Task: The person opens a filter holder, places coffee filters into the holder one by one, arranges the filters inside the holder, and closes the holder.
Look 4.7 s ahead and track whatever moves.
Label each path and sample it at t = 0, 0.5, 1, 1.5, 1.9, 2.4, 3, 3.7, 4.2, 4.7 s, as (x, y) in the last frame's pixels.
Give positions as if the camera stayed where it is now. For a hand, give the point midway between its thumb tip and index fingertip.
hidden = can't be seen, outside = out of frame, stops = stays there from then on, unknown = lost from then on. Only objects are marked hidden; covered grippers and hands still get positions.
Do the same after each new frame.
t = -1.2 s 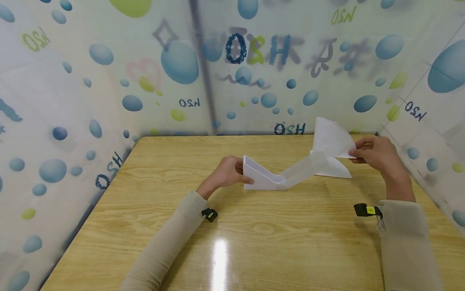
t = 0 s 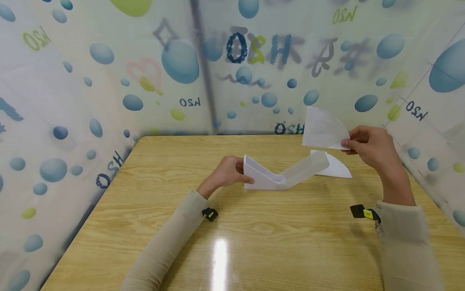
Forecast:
white paper coffee filter: (322, 130) (317, 131) (312, 133) (306, 135) (300, 137) (295, 140) (292, 141) (286, 143) (282, 146) (276, 150)
right hand: (339, 141) (334, 142) (329, 143) (323, 145) (317, 146) (312, 147) (310, 148) (305, 150) (300, 152) (294, 155)

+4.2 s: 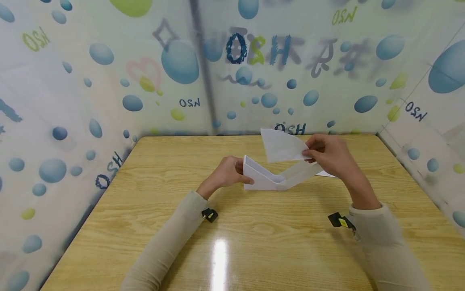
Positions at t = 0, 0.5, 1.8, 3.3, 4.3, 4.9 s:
white paper coffee filter: (282, 146) (275, 150) (265, 157) (262, 161) stops
right hand: (300, 152) (294, 155) (284, 160) (279, 162) (280, 166) (279, 165)

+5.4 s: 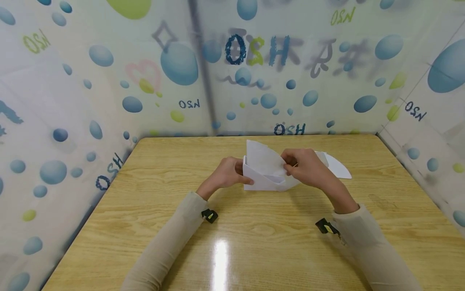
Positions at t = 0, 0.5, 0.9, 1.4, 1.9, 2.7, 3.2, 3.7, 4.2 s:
white paper coffee filter: (263, 160) (263, 164) (261, 166) (261, 167) (259, 169) stops
right hand: (279, 167) (278, 168) (276, 169) (274, 171) (273, 173) (274, 174) (271, 175) (271, 176) (270, 180)

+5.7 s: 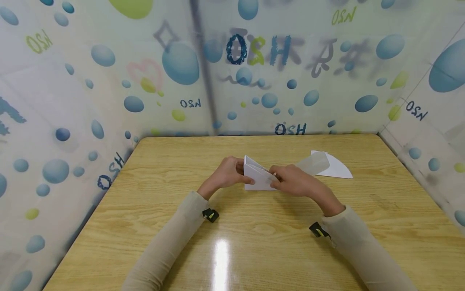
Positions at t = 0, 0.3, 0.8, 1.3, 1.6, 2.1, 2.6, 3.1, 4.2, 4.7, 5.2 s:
right hand: (266, 181) (267, 180) (270, 175) (278, 158) (289, 149) (299, 142) (311, 136) (322, 136) (335, 155) (339, 162) (338, 168)

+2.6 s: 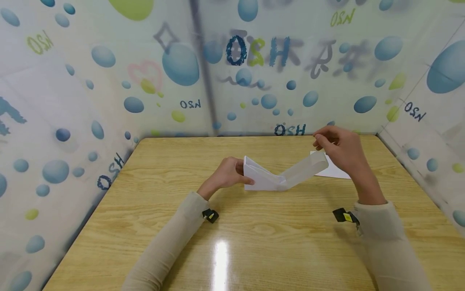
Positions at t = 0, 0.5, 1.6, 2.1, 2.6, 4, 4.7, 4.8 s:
right hand: (310, 136) (321, 137) (335, 156) (338, 163) (337, 169) (347, 167) stops

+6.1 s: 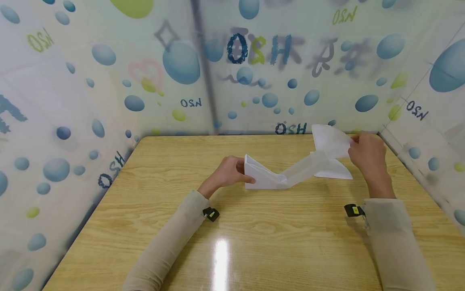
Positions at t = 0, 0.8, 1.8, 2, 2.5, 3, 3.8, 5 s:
white paper coffee filter: (331, 141) (324, 132) (313, 127) (310, 127) (306, 128) (299, 130) (280, 139) (263, 150)
right hand: (350, 141) (346, 131) (335, 127) (333, 126) (327, 129) (319, 131) (299, 141) (282, 151)

